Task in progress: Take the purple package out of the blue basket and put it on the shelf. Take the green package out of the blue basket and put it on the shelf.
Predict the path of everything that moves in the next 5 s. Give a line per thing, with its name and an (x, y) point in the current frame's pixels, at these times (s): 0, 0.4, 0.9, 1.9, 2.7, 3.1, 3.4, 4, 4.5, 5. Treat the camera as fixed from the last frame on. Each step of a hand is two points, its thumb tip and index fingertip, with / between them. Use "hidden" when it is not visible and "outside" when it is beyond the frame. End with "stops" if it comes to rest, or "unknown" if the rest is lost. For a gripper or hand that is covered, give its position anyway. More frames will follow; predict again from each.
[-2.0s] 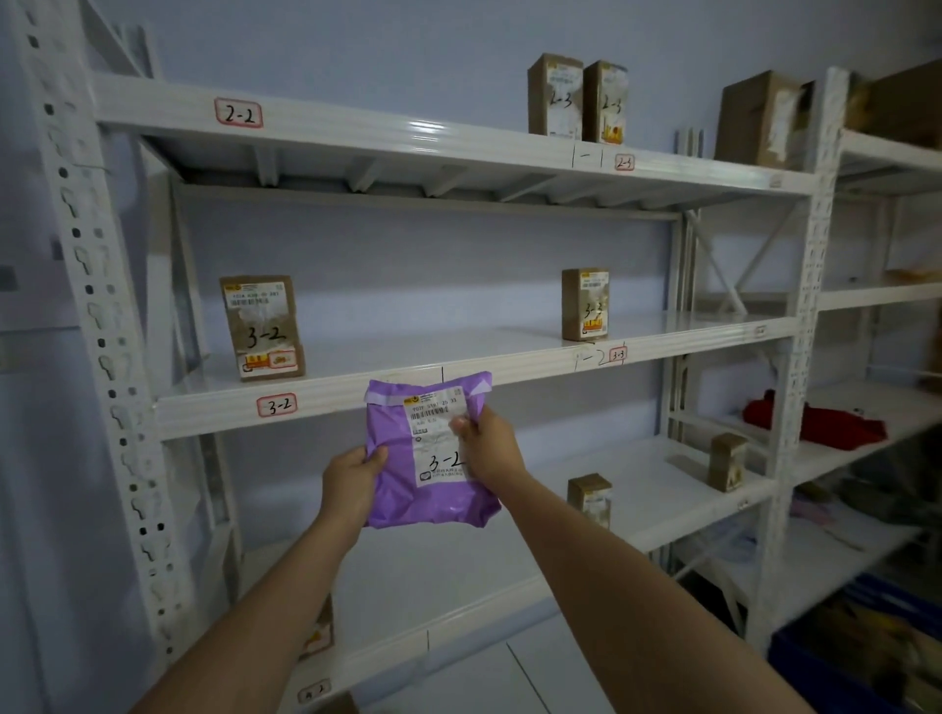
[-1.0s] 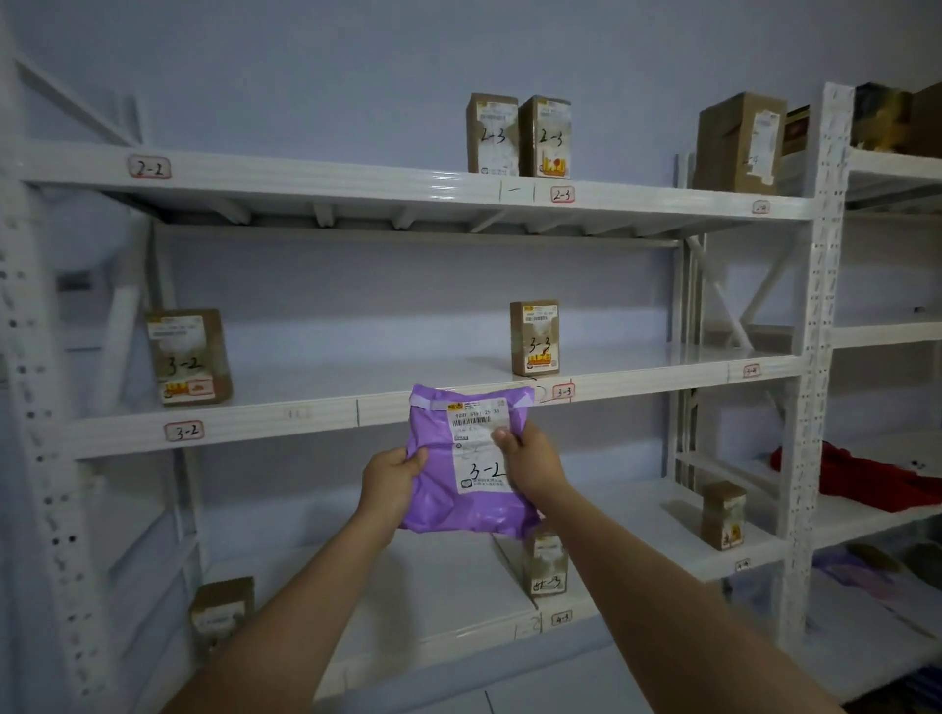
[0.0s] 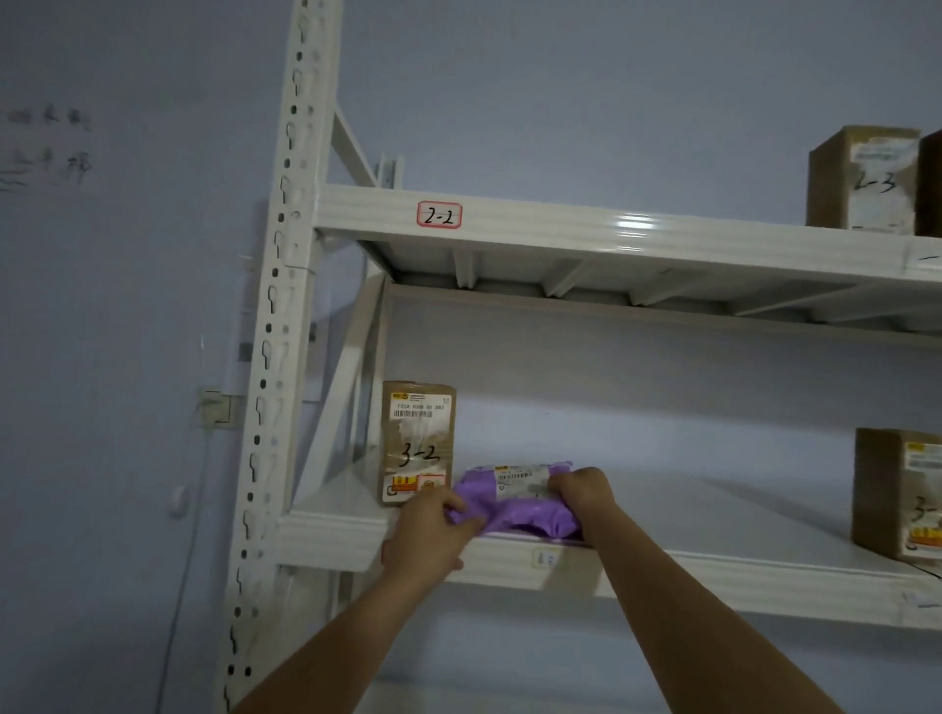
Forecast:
left hand: (484, 512)/(468, 508) (481, 511)/(472, 517) (288, 656)/(289, 670) unknown
right hand: (549, 488)/(554, 494) (565, 483)/(571, 477) (495, 516)/(488, 524) unknown

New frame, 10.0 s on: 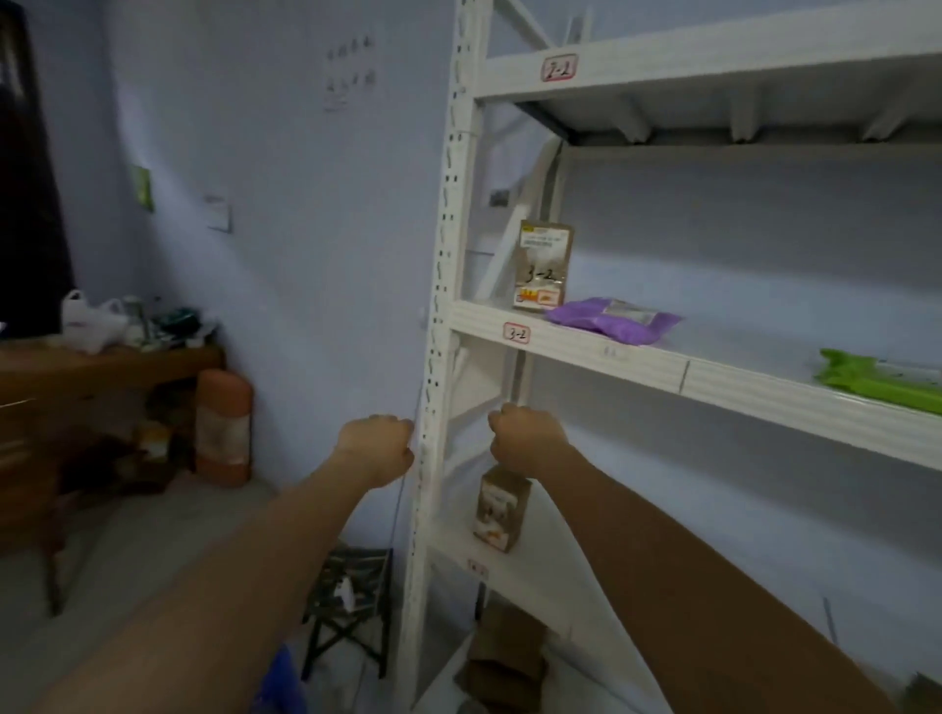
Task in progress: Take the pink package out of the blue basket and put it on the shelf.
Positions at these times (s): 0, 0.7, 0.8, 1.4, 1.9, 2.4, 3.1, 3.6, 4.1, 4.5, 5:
pink package: hidden outside outside outside outside outside outside (54, 571) (26, 269) (75, 213) (264, 263)
left hand: (404, 442)/(396, 438) outside outside (29, 655)/(26, 662) outside outside outside (45, 570)/(47, 559) outside/(6, 251) (36, 201)/(48, 193) (231, 246)/(244, 236)
right hand: (503, 430)/(500, 423) (129, 568)/(135, 578) (118, 572)/(124, 582) (140, 636)/(136, 637) outside outside outside (73, 556)/(70, 570) (26, 256)/(25, 256) (76, 201)/(84, 202) (270, 248)/(278, 255)

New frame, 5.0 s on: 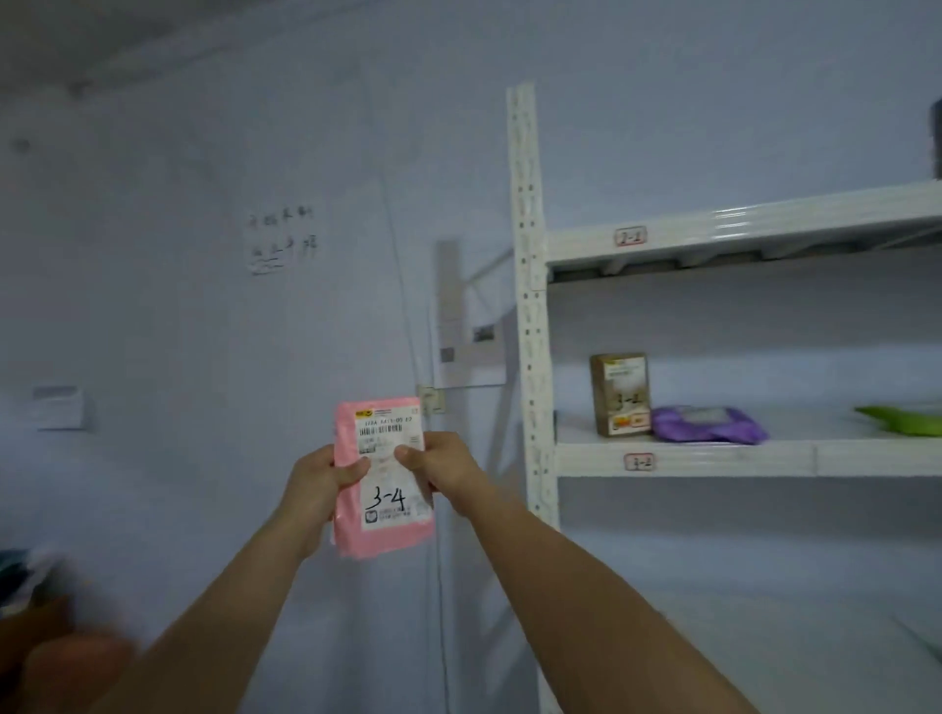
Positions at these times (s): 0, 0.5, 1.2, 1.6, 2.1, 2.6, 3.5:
pink package: (383, 476) (705, 431) (940, 512) outside outside outside outside
left hand: (367, 469)/(372, 452) (699, 424)/(701, 406) (928, 507)/(919, 490) outside outside outside outside
right hand: (399, 456)/(396, 461) (728, 415)/(717, 418) outside outside outside outside outside

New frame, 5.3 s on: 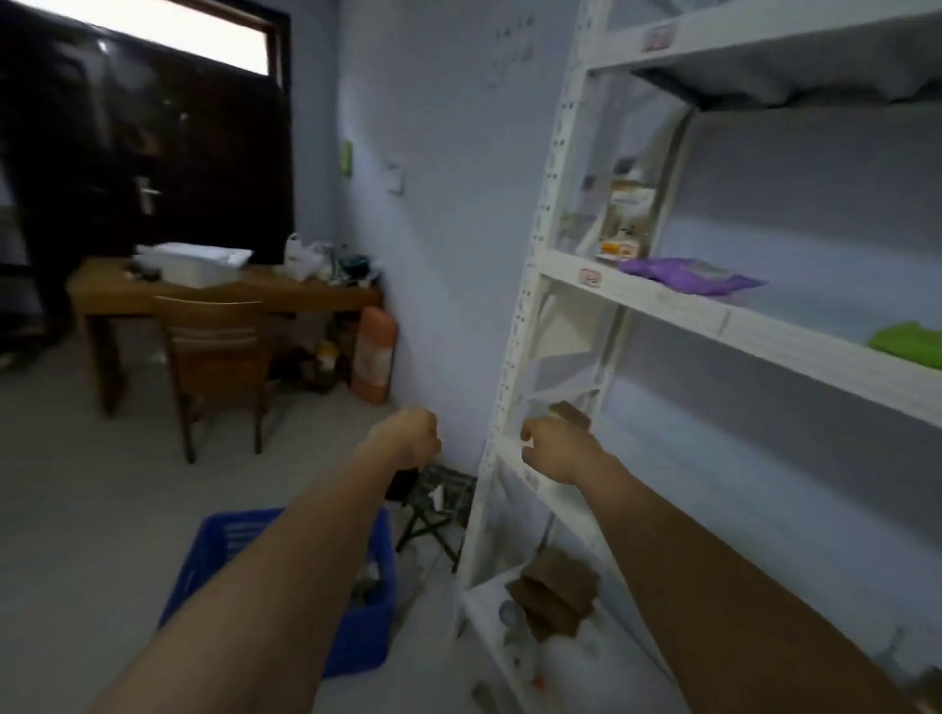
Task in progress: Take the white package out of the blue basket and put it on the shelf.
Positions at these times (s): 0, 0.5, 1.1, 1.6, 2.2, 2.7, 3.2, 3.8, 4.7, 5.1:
long white package: hidden (278, 616) (278, 616) (278, 616) (278, 616) (260, 613) (267, 615) (268, 447) (251, 149) (228, 152)
left hand: (433, 439)/(427, 440) (307, 491)/(302, 503) (273, 455)/(270, 464) (271, 455)/(269, 456) (280, 537)/(276, 544) (256, 612)/(251, 618) (256, 598)/(250, 605) (248, 433)/(246, 439) (227, 144)/(211, 147) (232, 151)/(233, 151)
right hand: (526, 447)/(527, 446) (386, 470)/(391, 472) (326, 454)/(326, 448) (316, 456)/(317, 453) (309, 535)/(309, 535) (290, 606)/(296, 602) (283, 603)/(287, 603) (280, 434)/(278, 435) (265, 162)/(270, 157) (239, 157)/(235, 154)

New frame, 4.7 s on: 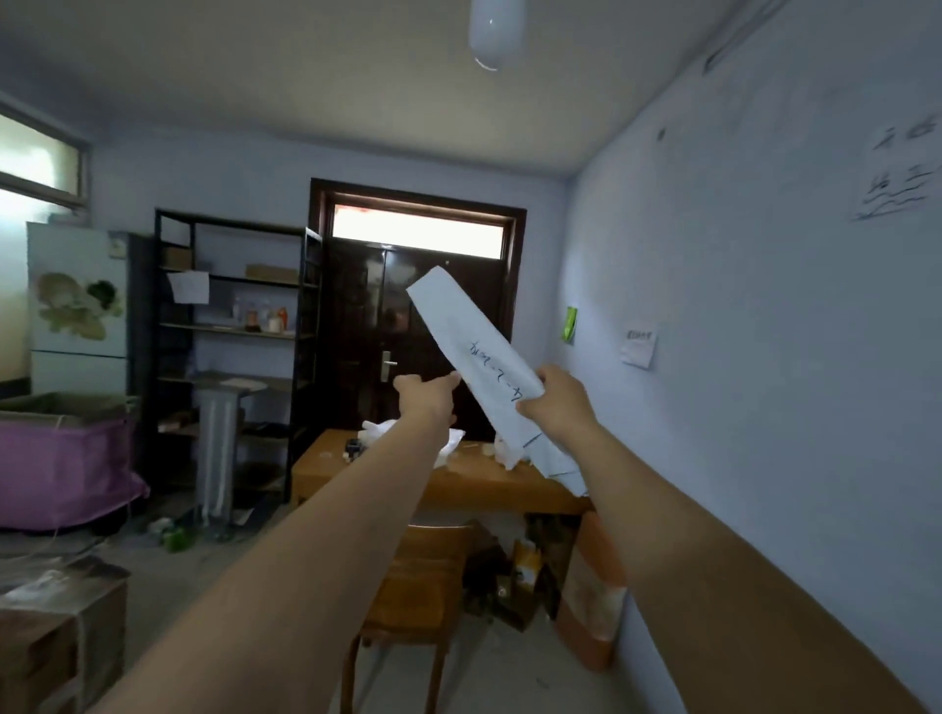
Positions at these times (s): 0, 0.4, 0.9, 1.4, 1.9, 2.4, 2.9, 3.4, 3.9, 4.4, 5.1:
long white package: (493, 375) (456, 383) (474, 412) (512, 342) (504, 328) (590, 431) (580, 452) (561, 486) (561, 495) (700, 483) outside
left hand: (456, 372)/(430, 375) (463, 386)/(464, 382) (482, 414)/(489, 412) (445, 391)/(461, 393) (511, 312)/(505, 312) (597, 376)/(597, 374) (584, 412)/(582, 408) (564, 529)/(565, 485) (567, 543)/(566, 493) (701, 527)/(709, 477) outside
right hand: (518, 401)/(527, 390) (475, 402)/(468, 394) (495, 370)/(496, 367) (536, 341)/(535, 342) (596, 394)/(596, 415) (593, 414)/(581, 413) (586, 441)/(576, 441) (560, 482)/(553, 476) (564, 494)/(557, 490) (707, 480)/(687, 478) outside

